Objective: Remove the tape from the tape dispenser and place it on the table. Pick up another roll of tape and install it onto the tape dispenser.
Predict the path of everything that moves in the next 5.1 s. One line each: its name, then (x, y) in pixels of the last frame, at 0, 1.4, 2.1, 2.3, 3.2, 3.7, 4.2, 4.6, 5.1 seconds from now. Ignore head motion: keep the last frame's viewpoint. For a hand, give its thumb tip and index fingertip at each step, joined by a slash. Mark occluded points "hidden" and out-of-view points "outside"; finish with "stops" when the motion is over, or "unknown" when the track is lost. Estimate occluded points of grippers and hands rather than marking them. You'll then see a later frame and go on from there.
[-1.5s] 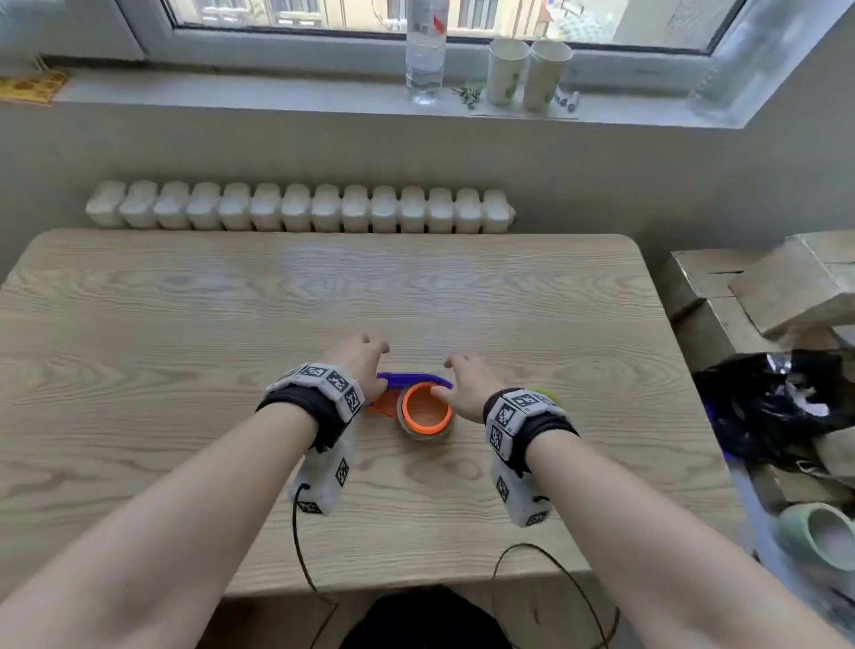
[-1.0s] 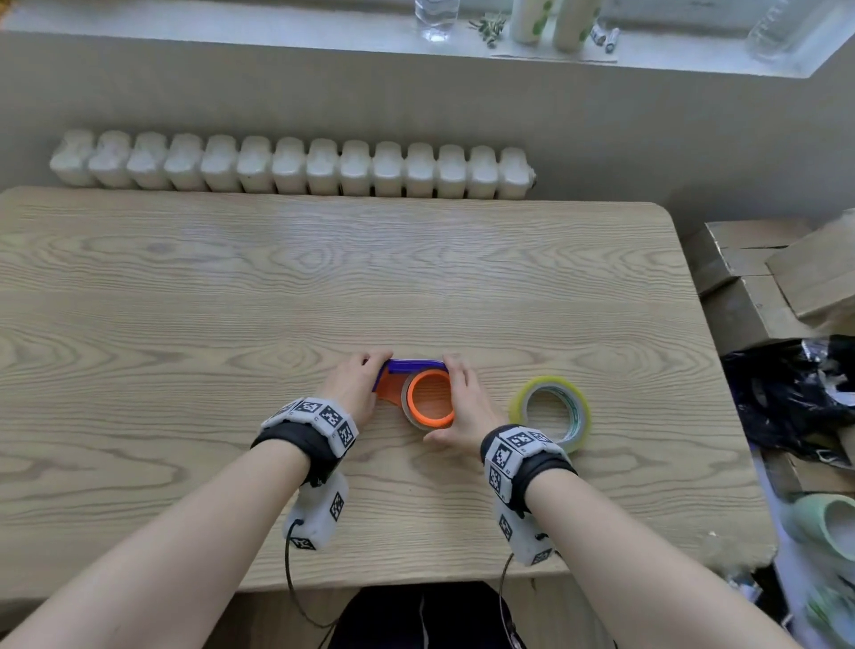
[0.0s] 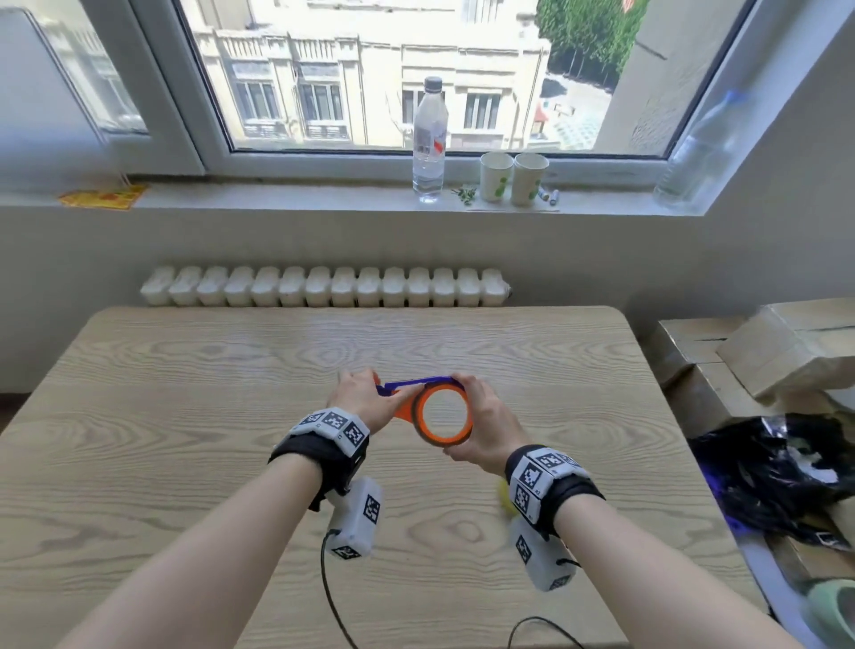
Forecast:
orange and purple tape dispenser: (422, 401) (385, 370) (394, 411) (400, 411) (453, 439) (434, 414) (433, 391) stops
thin brownish tape roll: (442, 412) (469, 377) (434, 486) (434, 487) stops
yellow tape roll: (506, 496) (506, 496) (506, 496) (506, 496) (539, 477) (541, 404) (480, 395) (477, 402) (470, 412)
left hand: (422, 382)/(380, 390) (368, 354)/(351, 386) (371, 395)/(360, 427) (374, 394)/(371, 428) (430, 415)/(420, 449) (408, 397)/(395, 431) (415, 372)/(405, 407) (425, 370)/(423, 373) (418, 366)/(427, 374)
right hand: (447, 451)/(451, 376) (452, 405)/(493, 351) (421, 510)/(454, 472) (421, 510)/(455, 466) (506, 511)/(541, 453) (506, 434)/(551, 380) (452, 429)/(478, 356) (455, 439)/(474, 357) (458, 390)/(473, 341)

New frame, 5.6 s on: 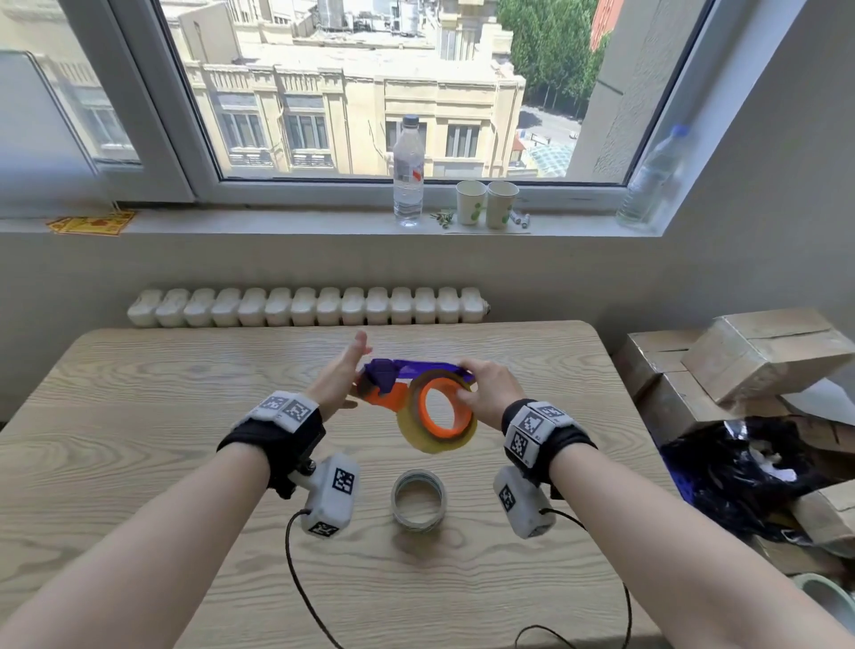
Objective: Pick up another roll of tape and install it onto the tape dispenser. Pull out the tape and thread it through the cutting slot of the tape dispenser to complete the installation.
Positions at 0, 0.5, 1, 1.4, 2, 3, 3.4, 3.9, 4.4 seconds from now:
orange and purple tape dispenser: (412, 391) (421, 334) (432, 328) (429, 323) (436, 330) (428, 334) (430, 340) stops
yellow tape roll: (437, 411) (420, 370) (422, 361) (427, 361) (429, 368) (421, 374) (426, 380) (429, 375) (432, 375)
left hand: (366, 329)/(379, 347) (427, 417)/(424, 374) (435, 387)/(439, 352) (442, 381)/(441, 348) (450, 385)/(445, 354) (441, 404)/(442, 363) (439, 423)/(442, 379) (441, 417)/(445, 372) (446, 417)/(446, 376)
right hand: (450, 389)/(450, 376) (437, 383)/(446, 370) (435, 370)/(434, 383) (451, 349)/(450, 352) (436, 335)/(442, 327) (431, 342)/(428, 336) (444, 342)/(439, 348) (445, 339)/(441, 344) (449, 337)/(448, 345)

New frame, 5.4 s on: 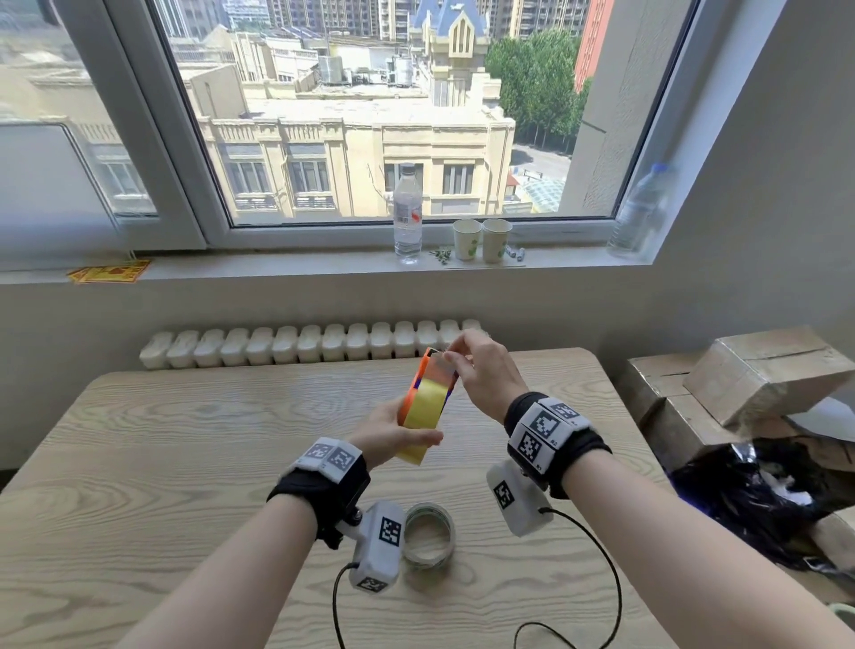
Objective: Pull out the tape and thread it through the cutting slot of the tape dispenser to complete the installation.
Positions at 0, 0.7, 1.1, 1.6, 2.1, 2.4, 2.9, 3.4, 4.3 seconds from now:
orange and purple tape dispenser: (429, 388) (444, 391) (443, 384) (450, 396) (446, 391) (438, 388) (443, 397) (434, 402) (422, 396)
yellow tape roll: (422, 419) (429, 421) (427, 418) (429, 427) (427, 423) (422, 420) (424, 428) (413, 432) (403, 424)
left hand: (444, 433)/(438, 412) (448, 432)/(444, 417) (451, 415)/(444, 419) (453, 434)/(446, 429) (452, 420)/(443, 426) (446, 414)/(439, 418) (442, 431)/(435, 432) (432, 435)/(427, 437) (425, 422)/(418, 428)
right hand: (448, 350)/(450, 356) (466, 338)/(468, 344) (467, 328)/(467, 334) (480, 339)/(481, 347) (481, 339)/(482, 347) (480, 329)/(479, 338) (480, 351)/(481, 362) (467, 357)/(466, 367) (463, 344)/(476, 362)

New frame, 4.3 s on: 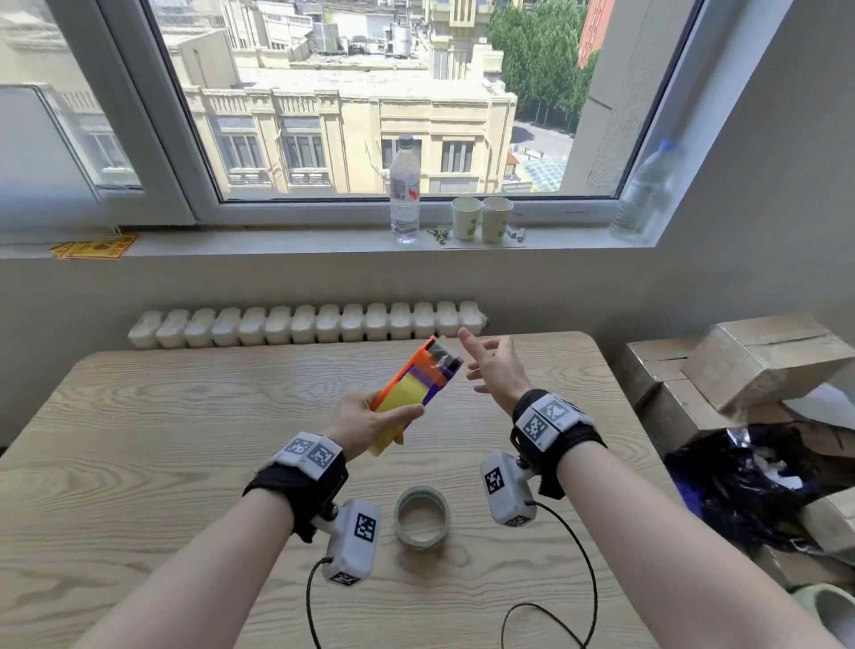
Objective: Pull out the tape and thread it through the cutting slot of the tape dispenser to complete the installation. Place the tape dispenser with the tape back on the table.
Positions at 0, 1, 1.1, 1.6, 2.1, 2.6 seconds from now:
orange and purple tape dispenser: (418, 381) (430, 324) (425, 324) (440, 344) (466, 410) (471, 440)
yellow tape roll: (398, 409) (422, 369) (425, 371) (450, 380) (480, 440) (492, 457)
left hand: (421, 407)/(413, 413) (444, 375)/(441, 371) (442, 376)/(442, 369) (436, 392)/(431, 386) (428, 444)/(427, 441) (431, 480)/(436, 475)
right hand: (461, 327)/(474, 346) (423, 351)/(421, 359) (423, 352)/(421, 359) (432, 379)/(445, 369) (461, 450)/(478, 447) (477, 474)/(483, 462)

